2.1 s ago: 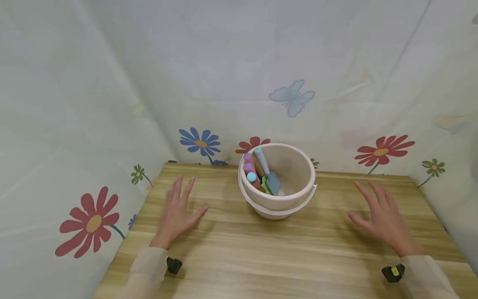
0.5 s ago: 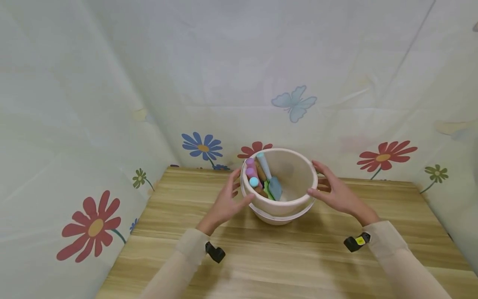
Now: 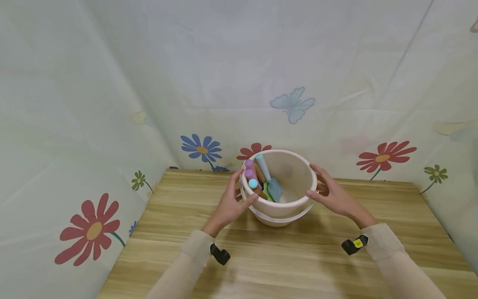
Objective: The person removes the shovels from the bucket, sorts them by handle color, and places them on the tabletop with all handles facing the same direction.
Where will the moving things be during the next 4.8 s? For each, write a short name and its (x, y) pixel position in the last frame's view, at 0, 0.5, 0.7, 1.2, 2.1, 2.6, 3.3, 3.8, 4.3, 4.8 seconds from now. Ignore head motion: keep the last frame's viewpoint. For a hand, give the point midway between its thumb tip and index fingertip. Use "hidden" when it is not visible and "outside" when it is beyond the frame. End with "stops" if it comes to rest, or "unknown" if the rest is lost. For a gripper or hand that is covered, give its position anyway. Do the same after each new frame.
white plastic bucket: (279, 189) (279, 189) (279, 189) (275, 188) (255, 186) (240, 186) (214, 186) (199, 187) (194, 187) (192, 187)
blue toy shovel with pale blue handle: (270, 179) (270, 179) (270, 179) (267, 178) (248, 177) (235, 178) (211, 179) (197, 179) (193, 179) (191, 179)
toy shovel with cyan-tipped wooden handle: (260, 192) (260, 192) (260, 192) (258, 192) (239, 192) (224, 193) (199, 195) (186, 196) (180, 196) (178, 197)
left hand: (245, 181) (245, 181) (244, 181) (243, 180) (223, 180) (208, 182) (181, 184) (167, 185) (161, 185) (159, 185)
right hand: (302, 178) (303, 178) (303, 178) (299, 176) (277, 173) (261, 172) (236, 171) (221, 171) (216, 170) (215, 170)

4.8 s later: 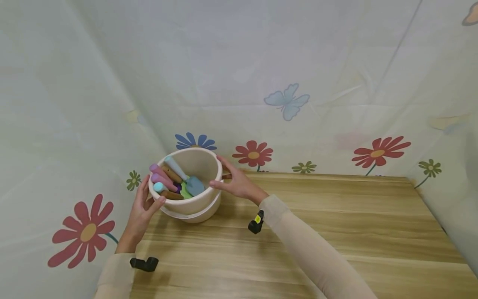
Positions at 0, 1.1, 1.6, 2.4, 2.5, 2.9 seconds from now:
right hand: (210, 169) (214, 165) (214, 166) (207, 155) (205, 154) (198, 152)

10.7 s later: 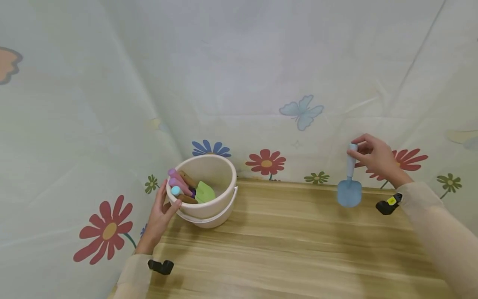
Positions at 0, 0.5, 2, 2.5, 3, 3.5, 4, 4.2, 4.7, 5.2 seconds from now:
blue toy shovel with pale blue handle: (350, 177) (380, 195) (404, 223) (407, 225) (407, 224) (407, 224) (406, 230) stops
right hand: (342, 149) (368, 168) (384, 194) (380, 196) (380, 196) (380, 197) (382, 192) (384, 189) unknown

